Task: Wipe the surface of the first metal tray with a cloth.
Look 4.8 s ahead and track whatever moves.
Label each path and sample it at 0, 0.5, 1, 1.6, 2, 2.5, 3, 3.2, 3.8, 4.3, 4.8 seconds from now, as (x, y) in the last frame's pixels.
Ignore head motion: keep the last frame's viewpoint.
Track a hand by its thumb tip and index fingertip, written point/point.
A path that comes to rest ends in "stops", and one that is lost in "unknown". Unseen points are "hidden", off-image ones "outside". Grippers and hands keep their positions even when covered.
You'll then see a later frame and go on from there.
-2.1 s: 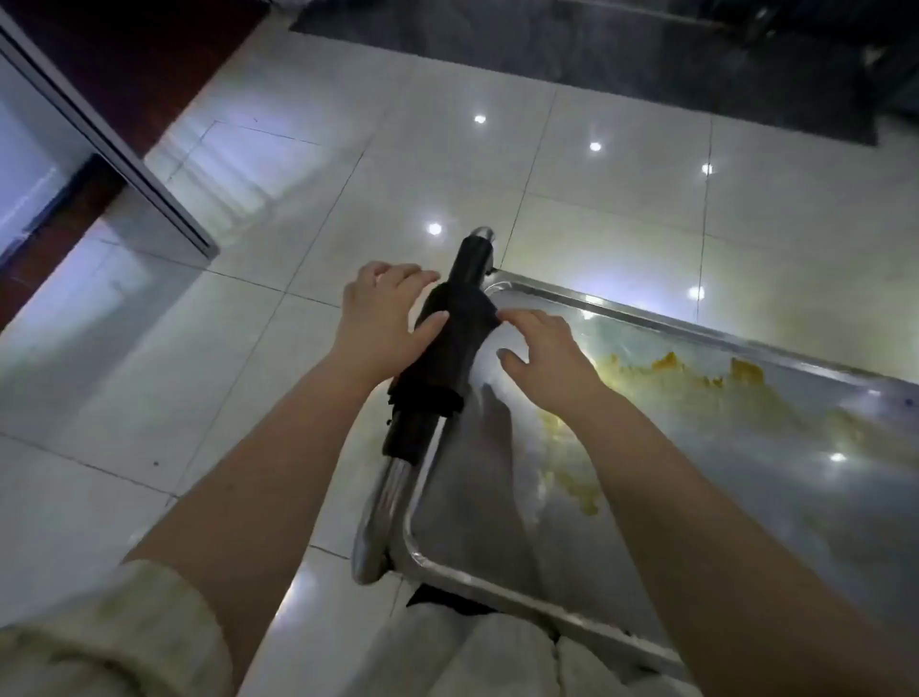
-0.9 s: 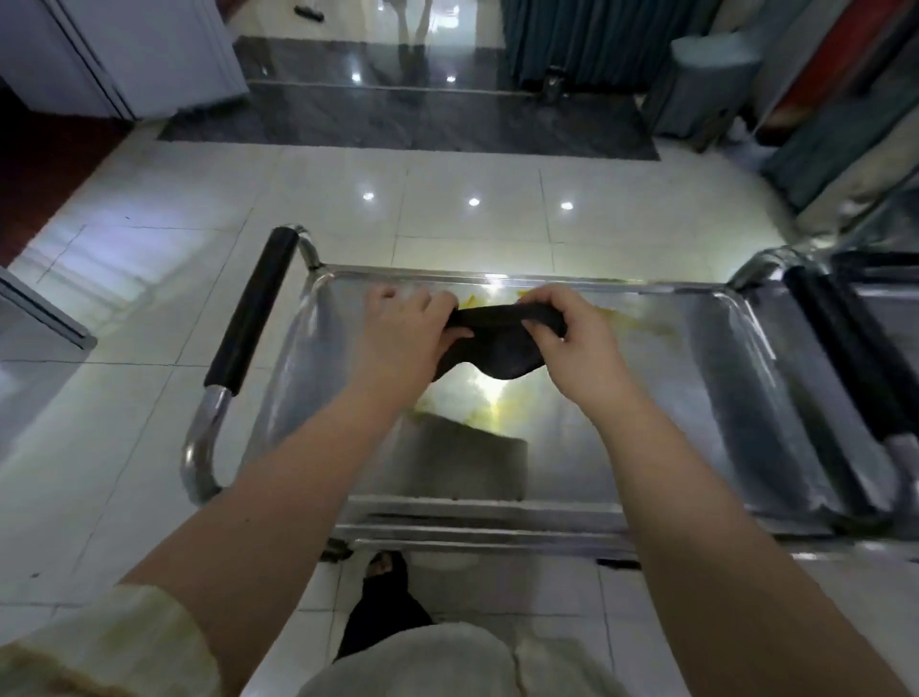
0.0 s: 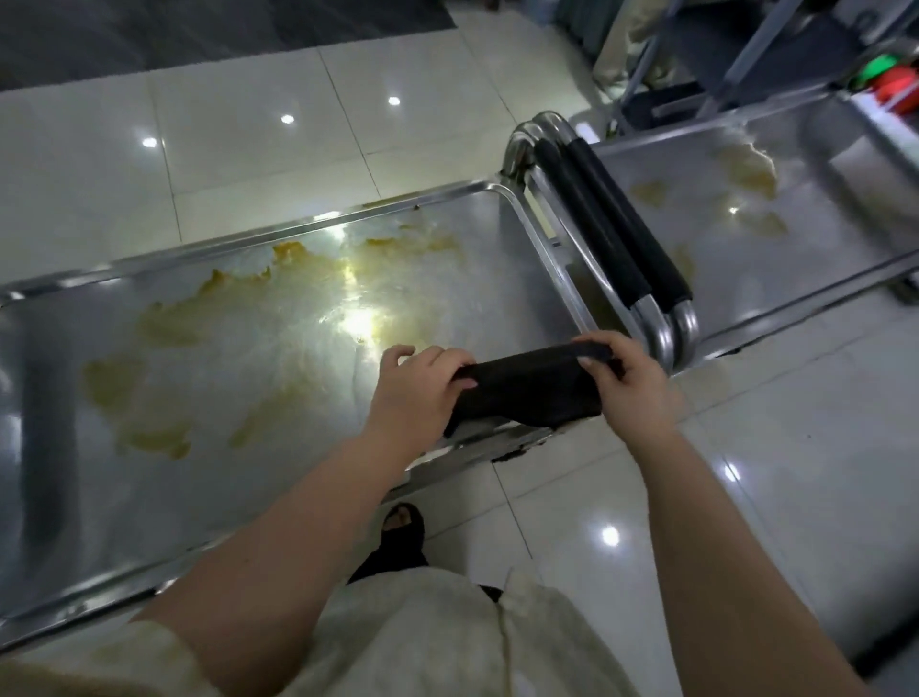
black folded cloth: (531, 385) (524, 365) (533, 361) (491, 305) (465, 266) (479, 305) (420, 247) (388, 220) (423, 239) (491, 221) (453, 248)
left hand: (464, 372)/(465, 366) (458, 356)/(460, 328) (416, 328)/(393, 297) (406, 326)/(389, 297) (405, 324)/(388, 294) (384, 308)/(373, 276) (349, 303)/(334, 280) stops
right hand: (583, 359)/(573, 342) (527, 349)/(523, 312) (504, 370)/(495, 336) (470, 314)/(464, 282) (441, 270)/(437, 239) (456, 314)/(450, 284) (395, 252)/(391, 220) (359, 224)/(355, 194) (395, 247)/(394, 216) (467, 225)/(475, 199) (432, 254)/(432, 225)

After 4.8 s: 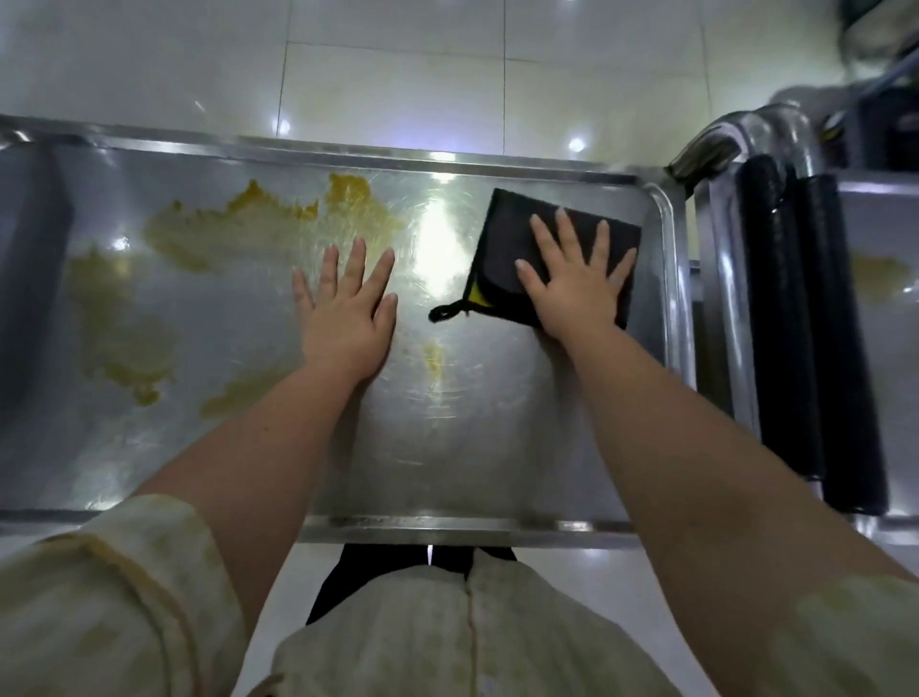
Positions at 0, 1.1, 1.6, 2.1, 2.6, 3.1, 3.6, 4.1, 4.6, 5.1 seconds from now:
black folded cloth: (553, 263) (408, 387) (604, 421) (512, 447) (401, 467) (544, 473) (537, 470) (396, 444) (400, 270) (399, 417)
left hand: (388, 291)/(384, 247) (319, 322)/(317, 278) (338, 324)/(334, 278) (333, 326)/(333, 281) (330, 323)/(331, 279) (333, 325)/(332, 279) (335, 324)/(337, 280) (327, 323)/(326, 276) (292, 307)/(292, 258) (290, 304)/(291, 256)
right hand: (521, 262)/(538, 219) (373, 397)/(383, 341) (563, 412)/(597, 365) (472, 456)/(497, 394) (346, 483)/(373, 412) (493, 479)/(529, 416) (493, 487)/(523, 418) (340, 461)/(370, 394) (354, 266)/(381, 214) (350, 436)/(373, 378)

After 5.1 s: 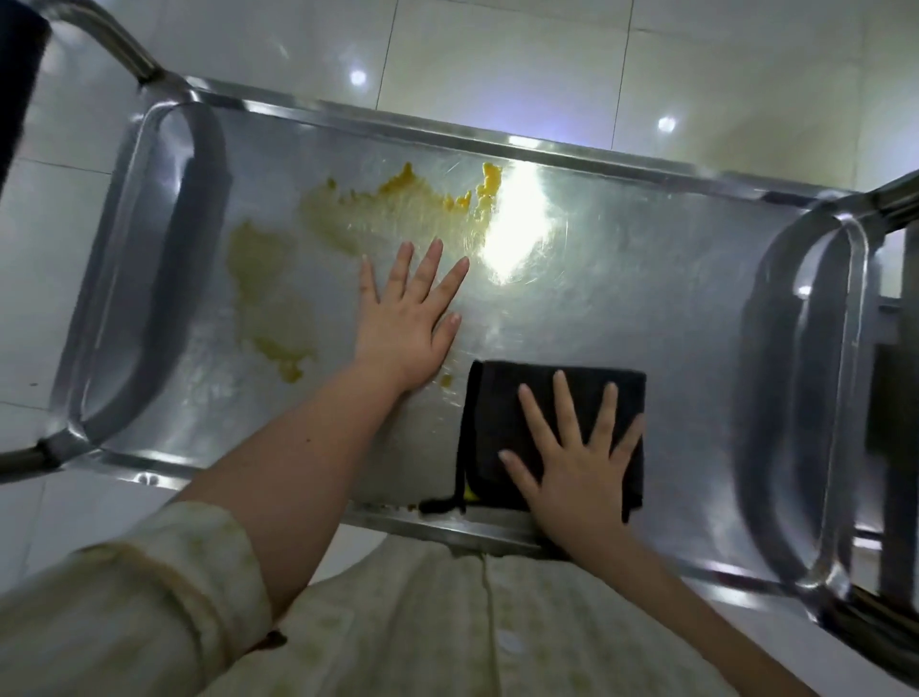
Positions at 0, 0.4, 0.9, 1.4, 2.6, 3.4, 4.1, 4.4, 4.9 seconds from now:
black folded cloth: (553, 438) (564, 208) (528, 479) (496, 264) (457, 409) (500, 472) (414, 440) (348, 308) (362, 453)
left hand: (453, 307)/(456, 256) (437, 300)/(434, 251) (400, 308)/(394, 259) (360, 322)/(352, 275) (357, 322)/(349, 273) (359, 320)/(354, 271) (473, 457)/(471, 392) (404, 313)/(395, 254) (421, 481)/(405, 403)
right hand: (503, 450)/(523, 392) (518, 206)/(543, 157) (481, 488)/(490, 425) (445, 269)/(466, 214) (420, 413)/(422, 361) (456, 479)/(466, 420) (495, 393)/(512, 344) (485, 391)/(511, 339) (486, 389)/(510, 335)

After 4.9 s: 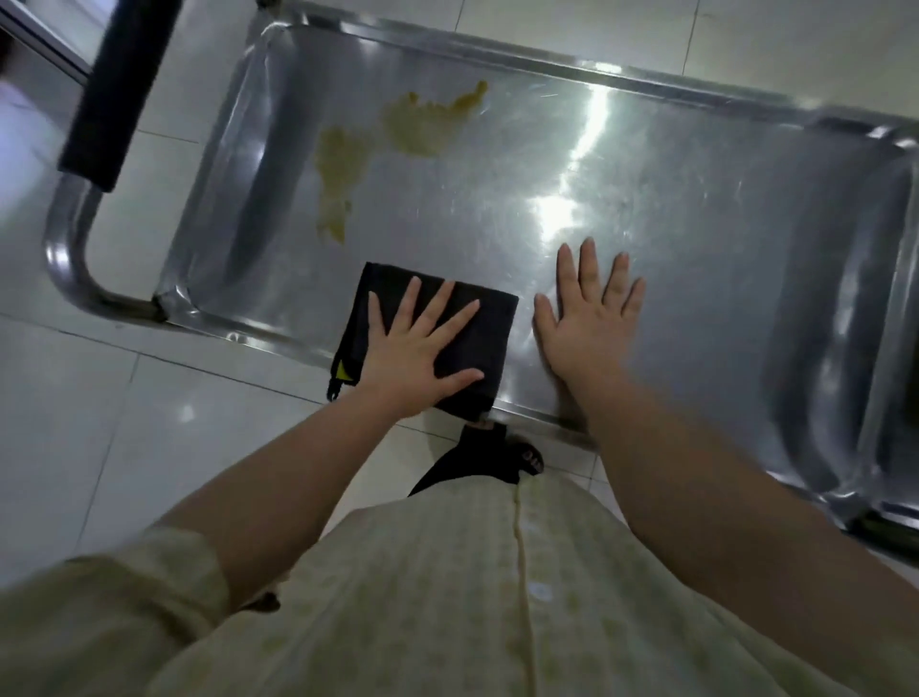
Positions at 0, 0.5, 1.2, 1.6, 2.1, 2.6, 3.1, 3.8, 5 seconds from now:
black folded cloth: (429, 339) (410, 323) (419, 311) (443, 124) (418, 210) (491, 94) (497, 91) (442, 70) (353, 62)
left hand: (479, 369)/(471, 299) (472, 343)/(454, 271) (479, 325)/(466, 257) (499, 131)/(486, 66) (467, 236)/(466, 173) (546, 104)/(539, 47) (555, 103)/(548, 48) (495, 89)/(484, 34) (403, 80)/(397, 22)
right hand: (545, 295)/(571, 248) (541, 301)/(563, 253) (518, 223)/(539, 180) (519, 211)/(546, 172) (528, 201)/(557, 164) (526, 201)/(553, 165) (585, 193)/(629, 153) (590, 192)/(637, 155) (452, 155)/(483, 112)

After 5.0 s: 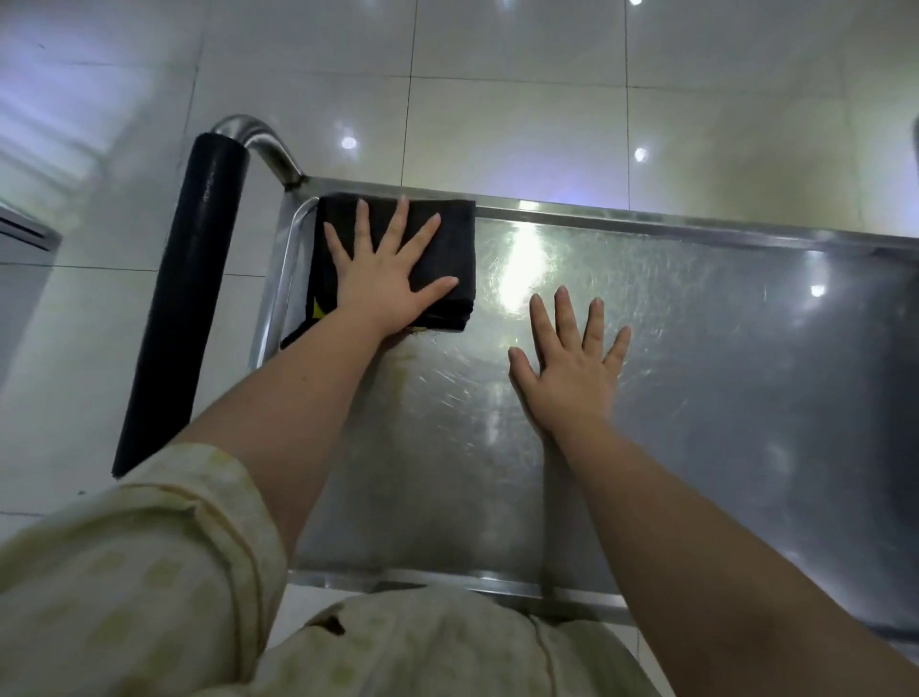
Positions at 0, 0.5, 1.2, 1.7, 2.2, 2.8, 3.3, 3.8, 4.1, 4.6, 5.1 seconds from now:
black folded cloth: (392, 263) (392, 484) (385, 273) (387, 451) (358, 295) (328, 504) (352, 510) (447, 526) (314, 502) (533, 519) (480, 524)
left hand: (453, 278)/(432, 215) (453, 504)/(431, 426) (446, 285)/(425, 220) (453, 460)/(423, 394) (419, 311)/(399, 243) (392, 504)/(352, 437) (426, 510)/(373, 442) (513, 540)/(471, 459) (374, 506)/(341, 437) (605, 540)/(569, 456) (552, 541)/(506, 453)
right hand: (518, 345)/(542, 295) (521, 346)/(539, 299) (513, 391)/(531, 335) (512, 389)/(529, 333) (504, 401)/(511, 346) (502, 401)/(509, 342) (598, 474)/(594, 416) (602, 475)/(595, 416) (601, 473)/(596, 414) (616, 475)/(605, 417) (722, 501)/(722, 440)

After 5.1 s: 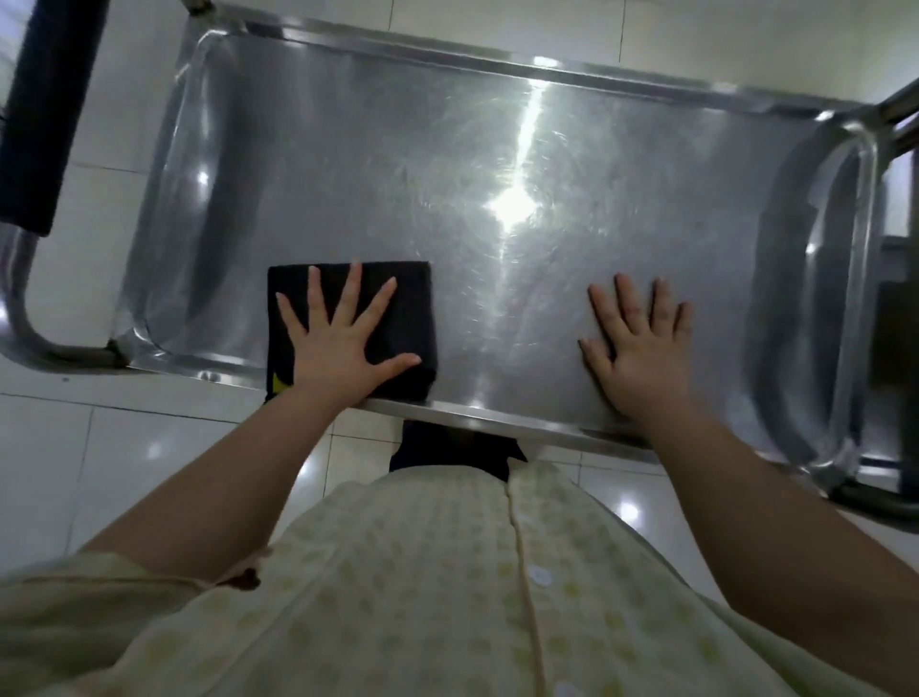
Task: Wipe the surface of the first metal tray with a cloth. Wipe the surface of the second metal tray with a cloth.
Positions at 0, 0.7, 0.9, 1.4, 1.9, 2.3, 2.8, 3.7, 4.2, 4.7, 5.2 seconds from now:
black folded cloth: (352, 332) (524, 354) (684, 378) (517, 361) (680, 373) (685, 352) (661, 157) (707, 320) (675, 384) (702, 420) (505, 618)
left hand: (417, 353)/(386, 276) (428, 300)/(424, 253) (428, 300)/(424, 252) (425, 308)/(422, 263) (483, 271)/(481, 224) (539, 230)/(536, 183) (536, 220)/(535, 175) (546, 234)/(538, 180) (661, 333)/(657, 303) (667, 364)/(678, 359) (450, 578)/(472, 556)
right hand: (587, 337)/(600, 288) (468, 350)/(475, 293) (631, 367)/(639, 316) (459, 370)/(461, 312) (636, 360)/(670, 311) (639, 340)/(667, 297) (613, 157)/(638, 115) (665, 315)/(688, 275) (726, 344)/(725, 320) (800, 423)/(779, 404) (583, 630)/(571, 606)

